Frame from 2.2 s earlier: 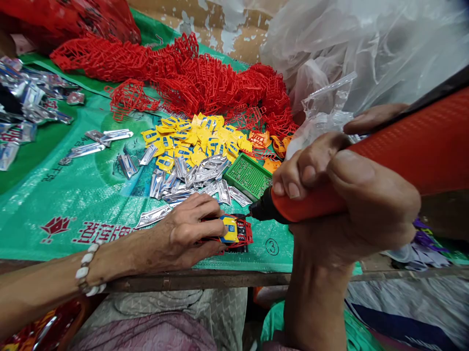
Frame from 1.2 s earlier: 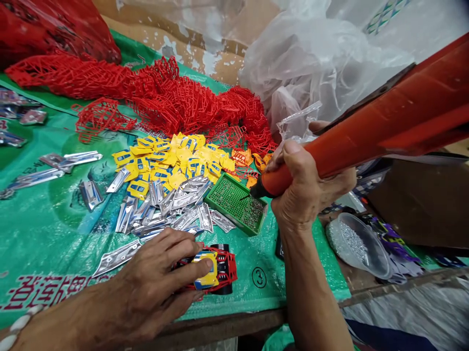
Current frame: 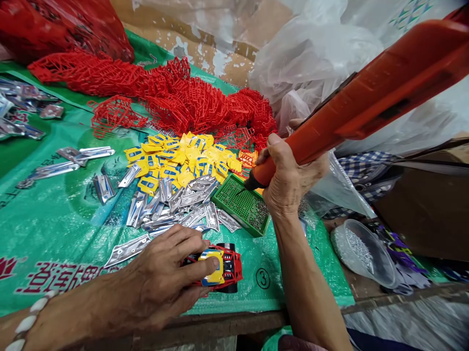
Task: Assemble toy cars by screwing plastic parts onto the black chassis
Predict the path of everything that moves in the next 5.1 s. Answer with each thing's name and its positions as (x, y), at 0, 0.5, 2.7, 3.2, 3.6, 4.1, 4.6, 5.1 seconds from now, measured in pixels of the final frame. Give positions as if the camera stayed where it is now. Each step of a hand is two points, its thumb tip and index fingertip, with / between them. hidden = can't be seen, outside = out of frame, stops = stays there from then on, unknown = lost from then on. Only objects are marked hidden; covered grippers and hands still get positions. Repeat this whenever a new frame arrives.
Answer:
left hand: (203, 276)/(219, 273) (206, 275)/(218, 271) (207, 281)/(213, 270) (208, 288)/(207, 269) (207, 286)/(206, 270) (210, 286)/(209, 271) (207, 281)/(211, 276) (210, 283)/(226, 270)

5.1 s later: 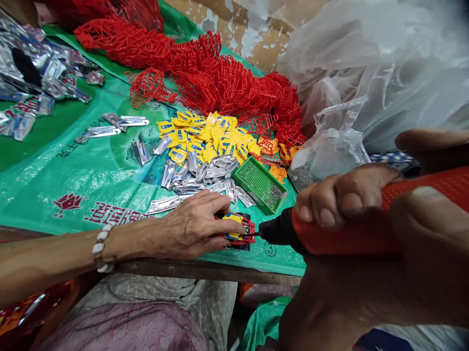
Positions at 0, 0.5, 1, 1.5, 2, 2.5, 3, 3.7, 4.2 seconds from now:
orange electric screwdriver: (385, 219) hidden hidden hidden hidden hidden (407, 222) (400, 223) (402, 226)
left hand: (232, 237)/(245, 231) (241, 242)/(247, 221) (234, 221)/(231, 225) (232, 218)/(226, 225) (231, 219)/(222, 228) (233, 224)/(231, 221) (227, 237)/(228, 229) (228, 236)/(246, 236) (228, 237)/(240, 236)

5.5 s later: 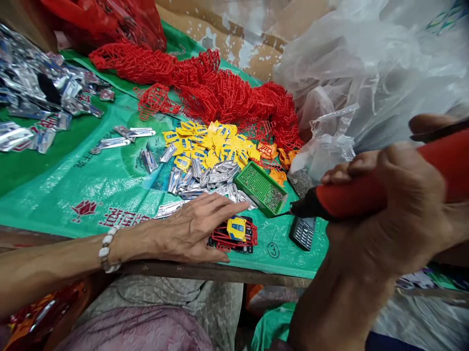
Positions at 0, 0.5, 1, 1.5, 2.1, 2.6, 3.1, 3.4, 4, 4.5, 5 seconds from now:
orange electric screwdriver: (403, 180) (416, 27) stops
red and yellow toy car: (232, 233) (234, 233) (232, 205) (197, 230) (201, 226) (200, 231) (207, 234) (210, 234) (214, 233) stops
orange car hood piece: (278, 176) (278, 176) (278, 176) (278, 176) hidden hidden (276, 176) (272, 175) (274, 228) (242, 234) (239, 235)
left hand: (229, 255)/(247, 208) (231, 251)/(258, 196) (236, 232)/(235, 171) (212, 256)/(228, 212) (201, 249)/(224, 205) (196, 247)/(224, 205) (204, 251)/(236, 219) (205, 249)/(238, 220) (219, 249)/(242, 218) (223, 249)/(245, 227) (222, 244)/(240, 231)
right hand: (369, 140)/(404, 124) (234, 245)/(244, 209) (211, 233)/(243, 206) (238, 195)/(234, 189) (241, 151)/(249, 147) (257, 175)/(249, 169) (293, 192)/(277, 173) (275, 182)/(269, 174) (285, 227)/(282, 208) (241, 242)/(240, 216) (236, 257)/(244, 220)

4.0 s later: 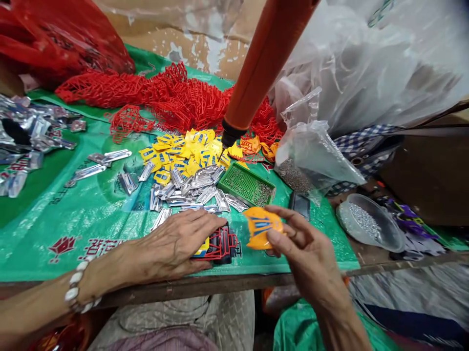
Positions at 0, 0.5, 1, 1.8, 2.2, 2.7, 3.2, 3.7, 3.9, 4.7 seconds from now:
orange electric screwdriver: (271, 49) (271, 49) (271, 49) (271, 49) (328, 31) (399, 78) (384, 90) (369, 96) (375, 94) (375, 122)
red and yellow toy car: (204, 245) (205, 245) (204, 243) (200, 245) (200, 242) (208, 241) (210, 241) stops
orange car hood piece: (262, 228) (229, 242) (227, 242) (229, 242) (229, 242) (237, 242) stops
left hand: (212, 261)/(230, 224) (215, 260)/(233, 232) (213, 255)/(230, 238) (205, 252)/(237, 248) (208, 250)/(238, 248) (214, 251)/(242, 248) (218, 245)/(245, 248) (219, 245)/(249, 249) (219, 246)/(248, 249) (222, 251)/(243, 248)
right hand: (269, 226)/(268, 205) (229, 250)/(225, 222) (228, 266)/(228, 226) (279, 124)/(328, 66) (277, 54)/(310, 38) (301, 112)/(312, 109) (299, 117)/(310, 116) (293, 117)/(306, 118) (296, 117)/(309, 119) (347, 94)/(347, 106)

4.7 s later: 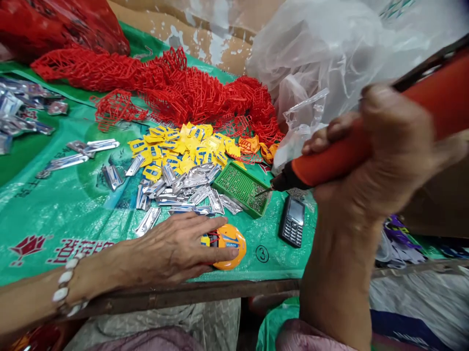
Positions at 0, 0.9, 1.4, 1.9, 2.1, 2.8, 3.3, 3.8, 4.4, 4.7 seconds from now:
orange electric screwdriver: (388, 132) (354, 193) (380, 154) (401, 123) (397, 112) (377, 102) (376, 146) (392, 228) (376, 222) (369, 223)
right hand: (366, 96)/(364, 110) (359, 168)/(348, 146) unknown

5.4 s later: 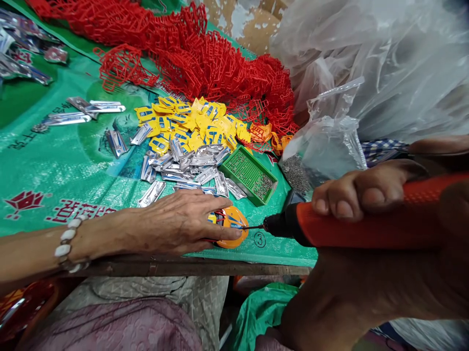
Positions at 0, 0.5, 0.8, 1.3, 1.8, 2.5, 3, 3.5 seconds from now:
orange electric screwdriver: (392, 214) (403, 208) (410, 203) hidden hidden hidden outside outside
red and yellow toy car: (210, 223) (211, 223) (209, 223) (203, 222) (198, 225) (198, 225) (198, 225) (203, 225)
left hand: (213, 239)/(238, 236) (214, 237)/(238, 234) (212, 237)/(237, 235) (213, 236)/(239, 233) (242, 197)/(251, 178) (261, 162)/(256, 171) (245, 151)/(244, 159) (221, 231)/(233, 232)

